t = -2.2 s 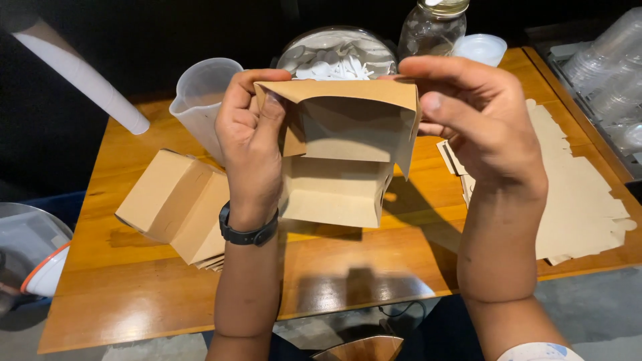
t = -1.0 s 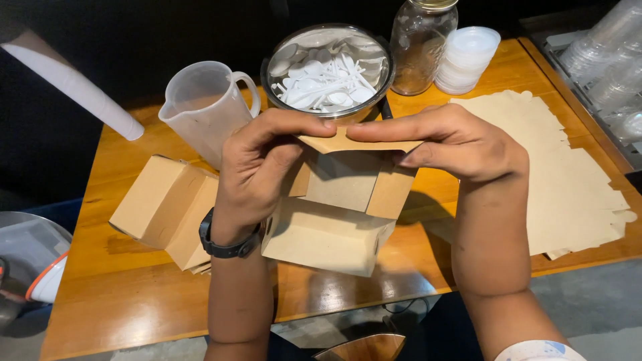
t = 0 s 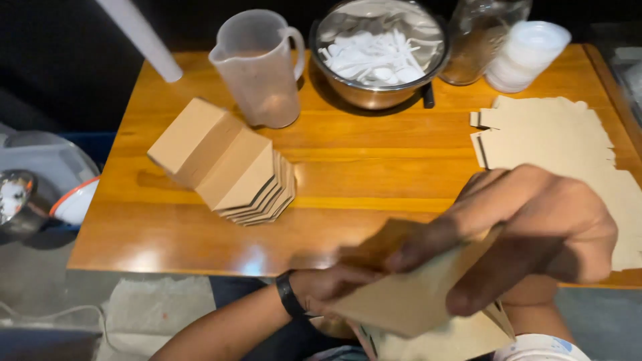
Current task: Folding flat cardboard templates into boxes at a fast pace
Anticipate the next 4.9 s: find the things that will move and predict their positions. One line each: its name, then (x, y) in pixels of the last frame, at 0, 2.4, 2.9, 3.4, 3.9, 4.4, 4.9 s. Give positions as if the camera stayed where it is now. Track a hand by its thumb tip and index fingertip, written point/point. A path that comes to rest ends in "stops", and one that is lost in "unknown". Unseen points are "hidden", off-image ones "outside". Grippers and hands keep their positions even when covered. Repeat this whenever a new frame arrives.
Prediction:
brown cardboard clamshell box: (426, 301) hidden (200, 164) (197, 172) (203, 166) (212, 164) (202, 162)

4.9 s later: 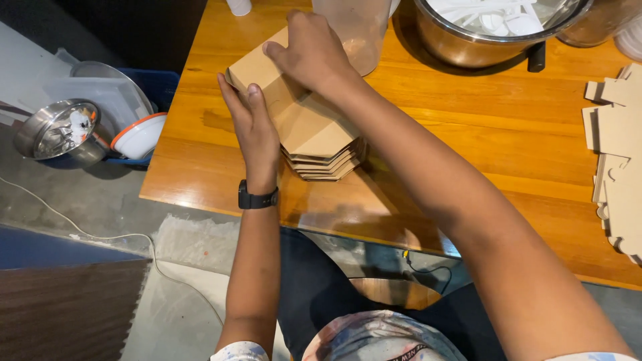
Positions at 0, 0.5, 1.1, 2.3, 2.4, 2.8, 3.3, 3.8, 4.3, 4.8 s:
brown cardboard clamshell box: (293, 100) (302, 96) (298, 99) (283, 115) (286, 119) (298, 124) (304, 132) (297, 136) (309, 151) (317, 142)
stack of nested folded cardboard boxes: (317, 155) (317, 155) (319, 165) (316, 166) (320, 168) (328, 169) (327, 179) (321, 183) (320, 188) (323, 181)
left hand: (248, 88)/(219, 76) (252, 90)/(224, 74) (245, 94)/(231, 73) (229, 91)/(242, 68) (240, 90)/(248, 68) (257, 97)/(260, 60) (267, 100)/(267, 61) (263, 100)/(269, 75) (269, 121)/(255, 88) (312, 164)/(316, 131)
right hand: (267, 44)/(294, 45) (294, 46)/(294, 21) (337, 16)/(307, 30) (325, 98)/(328, 50) (330, 102)/(332, 52) (362, 66)/(344, 73) (338, 99)/(328, 66) (313, 86)/(307, 74) (356, 125)/(355, 108) (357, 135)/(357, 137)

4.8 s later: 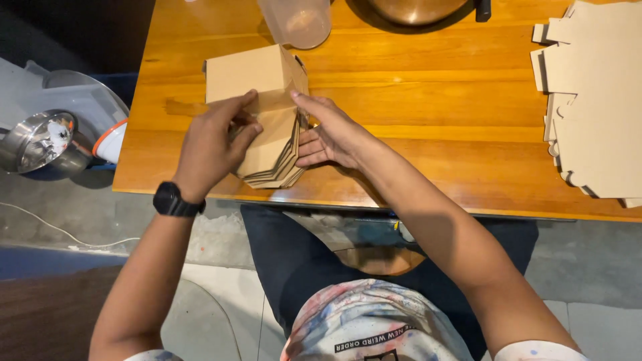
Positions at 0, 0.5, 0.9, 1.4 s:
stack of nested folded cardboard boxes: (283, 152) (286, 152) (288, 140) (287, 145)
left hand: (257, 130)/(254, 97) (227, 136)/(220, 140) (226, 132)/(195, 58) (236, 118)/(201, 80)
right hand: (287, 93)/(302, 101) (283, 123)/(300, 114) (275, 100)/(302, 46) (284, 96)/(289, 66)

